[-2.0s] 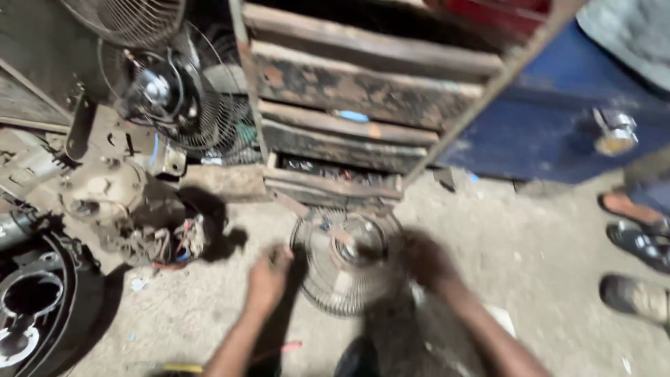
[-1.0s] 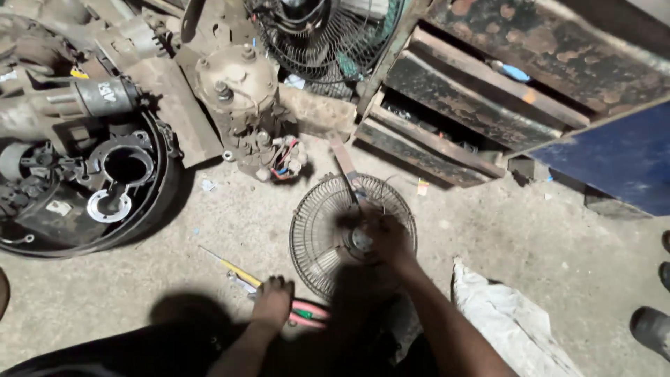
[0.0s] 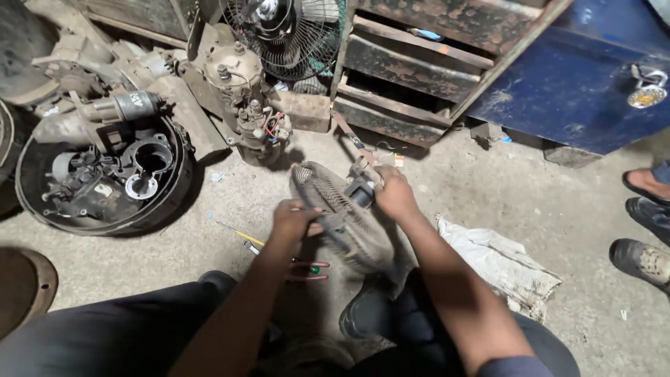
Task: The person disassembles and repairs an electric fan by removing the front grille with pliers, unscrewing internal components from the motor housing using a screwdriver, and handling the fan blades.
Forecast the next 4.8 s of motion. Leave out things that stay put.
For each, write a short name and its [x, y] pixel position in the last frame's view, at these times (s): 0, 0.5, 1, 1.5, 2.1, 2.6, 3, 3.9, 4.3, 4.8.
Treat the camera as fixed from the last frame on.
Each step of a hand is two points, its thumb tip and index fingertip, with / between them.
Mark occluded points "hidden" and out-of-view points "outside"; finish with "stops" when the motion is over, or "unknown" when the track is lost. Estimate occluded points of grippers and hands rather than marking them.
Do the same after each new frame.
small wire-cage electric fan with bracket: [343, 213] [353, 199] [347, 159] [353, 180] [358, 193] [353, 204] [343, 201] [335, 211] [334, 210] [334, 205]
pink-handled pliers: [300, 270] [300, 270] [303, 254] [324, 247] [390, 224] [368, 220] [384, 246] [388, 241] [324, 317] [407, 273]
small bent piece of copper wire: hidden hidden hidden hidden hidden hidden [350, 192] [353, 198] [307, 229] [400, 215]
left hand: [320, 209]/[307, 206] [291, 240]/[284, 240] [287, 272]/[285, 264] [310, 264]/[312, 263] [328, 177]/[323, 183] [340, 203]/[330, 175] [338, 223]/[330, 175] [353, 227]/[341, 183] [354, 222]/[339, 187] [348, 222]/[336, 181]
right hand: [371, 188]/[372, 169] [367, 239]/[365, 191] [349, 223]/[346, 175] [353, 197]/[352, 172] [358, 203]/[356, 177] [351, 240]/[357, 227] [373, 267]/[368, 243] [395, 245]/[402, 238] [337, 311]/[326, 295] [389, 282]/[386, 268]

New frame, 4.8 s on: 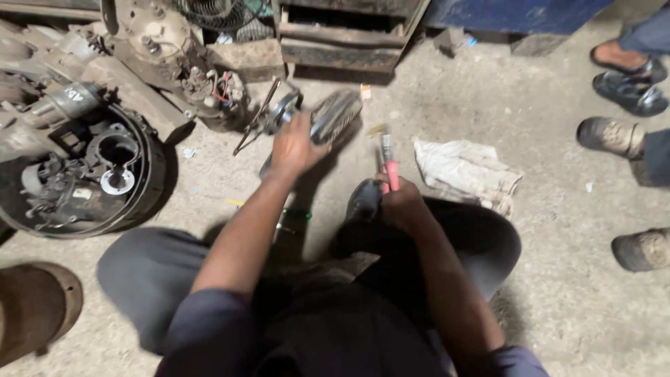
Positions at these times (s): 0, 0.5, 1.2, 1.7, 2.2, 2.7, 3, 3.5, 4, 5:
small wire-cage electric fan with bracket: [310, 126] [312, 168] [331, 172] [323, 165] [311, 144] [291, 149] [287, 151] [291, 151] [279, 145] [285, 153]
pink-handled pliers: [389, 165] [375, 155] [390, 182] [395, 137] [360, 121] [359, 152] [361, 154] [341, 185] [368, 157] [363, 145]
small bent piece of copper wire: [377, 130] [362, 125] stops
left hand: [329, 149]/[307, 111] [293, 157]/[282, 155] [314, 127]/[303, 132] [283, 138]/[286, 143] [322, 140]/[305, 106] [320, 162]/[309, 118] [318, 164]/[307, 120] [317, 163]/[303, 119] [302, 155]/[282, 112] [316, 166]/[300, 120]
right hand: [380, 193]/[375, 182] [362, 153]/[356, 154] [371, 190]/[375, 178] [376, 146]/[382, 132] [341, 143]/[350, 126] [368, 179]/[365, 153] [374, 176]/[372, 157] [344, 223]/[334, 194] [380, 184]/[376, 161] [378, 168]/[378, 149]

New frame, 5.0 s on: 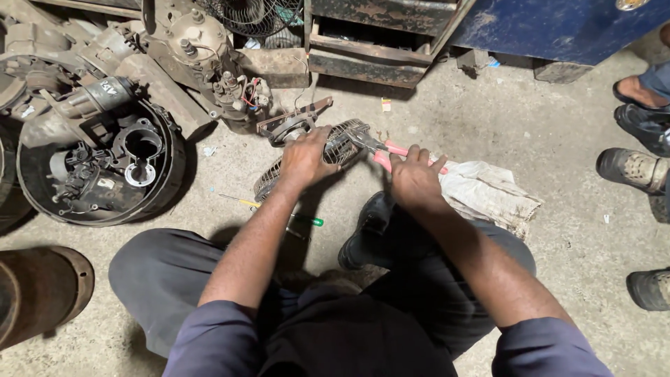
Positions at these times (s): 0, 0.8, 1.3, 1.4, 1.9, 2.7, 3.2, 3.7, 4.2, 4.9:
small wire-cage electric fan with bracket: [309, 155] [310, 154] [308, 155] [310, 154] [299, 147] [292, 196] [316, 185] [322, 166] [320, 151] [317, 145]
pink-handled pliers: [385, 152] [385, 161] [388, 148] [387, 156] [347, 177] [359, 182] [378, 162] [371, 153] [368, 192] [383, 166]
left hand: [337, 169]/[325, 124] [336, 169]/[325, 124] [334, 172]/[324, 127] [332, 171]/[322, 127] [297, 153]/[276, 110] [293, 165]/[276, 136] [300, 160]/[292, 153] [324, 151]/[308, 132] [324, 155]/[311, 128] [318, 151]/[306, 125]
right hand: [399, 176]/[400, 158] [394, 180]/[400, 164] [407, 166]/[407, 158] [395, 173]/[395, 175] [356, 208]/[342, 192] [346, 186]/[347, 179] [364, 170]/[362, 166] [359, 167]/[357, 156] [355, 198]/[358, 204] [392, 186]/[388, 175]

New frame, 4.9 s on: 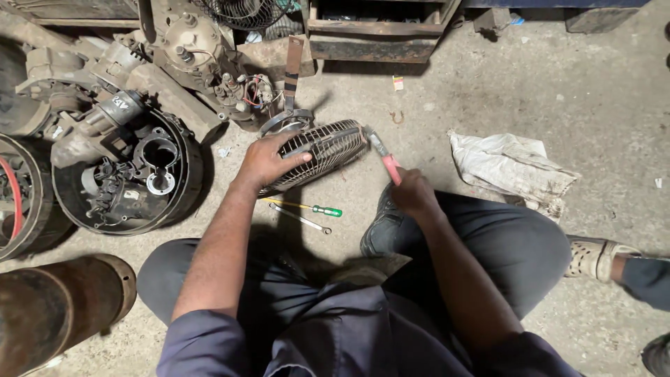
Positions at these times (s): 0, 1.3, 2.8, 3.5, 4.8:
pink-handled pliers: [388, 162] [370, 170] [380, 159] [409, 147] [367, 164]
left hand: [311, 159]/[297, 130] [308, 156]/[294, 130] [304, 155]/[287, 130] [299, 134]/[279, 116] [299, 151]/[284, 129]
right hand: [399, 184]/[395, 171] [377, 198]/[368, 173] [390, 180]/[386, 173] [399, 169]/[395, 157] [374, 191]/[363, 179]

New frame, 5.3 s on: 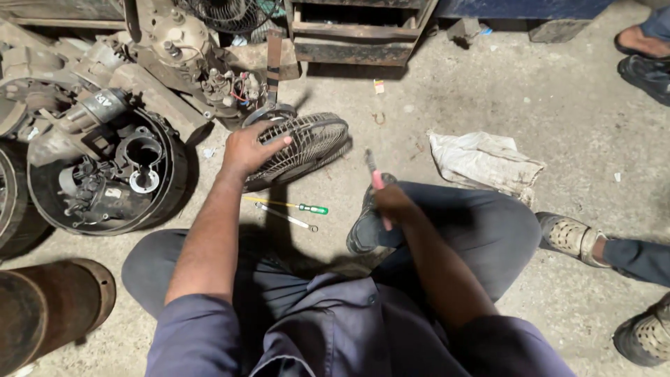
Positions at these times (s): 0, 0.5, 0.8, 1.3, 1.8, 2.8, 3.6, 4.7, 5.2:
small wire-cage electric fan with bracket: [294, 148] [294, 142] [296, 146] [319, 133] [314, 107] [307, 137] [310, 133] [311, 140] [307, 144]
pink-handled pliers: [377, 181] [339, 209] [319, 227] stops
screwdriver with green handle and yellow shaft: [278, 203] [278, 203] [278, 203] [278, 203] [277, 206] [281, 147] [292, 176] [268, 220] [268, 220]
left hand: [290, 142]/[273, 124] [276, 118]/[274, 119] [285, 116]/[284, 114] [261, 192]/[265, 194] [291, 207]/[290, 213] [281, 205]/[264, 185] [275, 232]/[263, 214] [327, 163]/[321, 152] [322, 171]/[317, 169]
right hand: [377, 203]/[375, 196] [333, 223]/[341, 228] [338, 165]/[345, 147] [338, 110]/[338, 101] [323, 101]/[349, 55] [311, 123]/[334, 76] [329, 98]/[329, 99] [336, 123]/[332, 102] [327, 133]/[322, 110]

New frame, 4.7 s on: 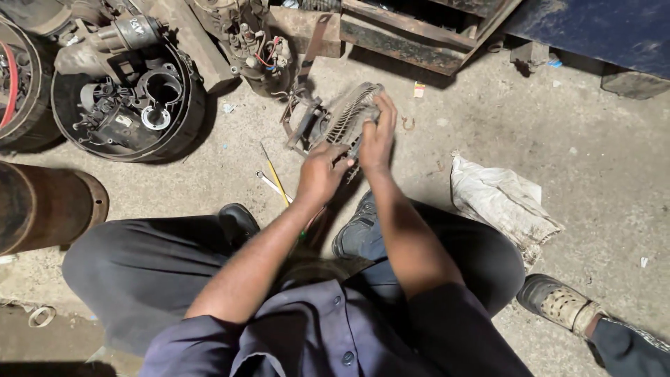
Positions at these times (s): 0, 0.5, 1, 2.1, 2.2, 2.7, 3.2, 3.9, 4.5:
small wire-cage electric fan with bracket: [340, 131] [335, 133] [335, 140] [323, 138] [319, 139] stops
left hand: [349, 160]/[346, 146] [341, 166]/[337, 161] [339, 166]/[332, 151] [329, 143]/[325, 138] [327, 143]/[324, 134] [329, 130]/[324, 131] [331, 140]/[332, 130] [327, 135]/[327, 132] [332, 139]/[332, 130]
right hand: [371, 121]/[375, 98] [359, 128]/[362, 103] [351, 127]/[354, 103] [342, 146]/[342, 129] [337, 152]/[340, 133] [333, 147]/[333, 140] [340, 140]/[341, 126] [341, 135]/[341, 133] [339, 146]/[350, 122]

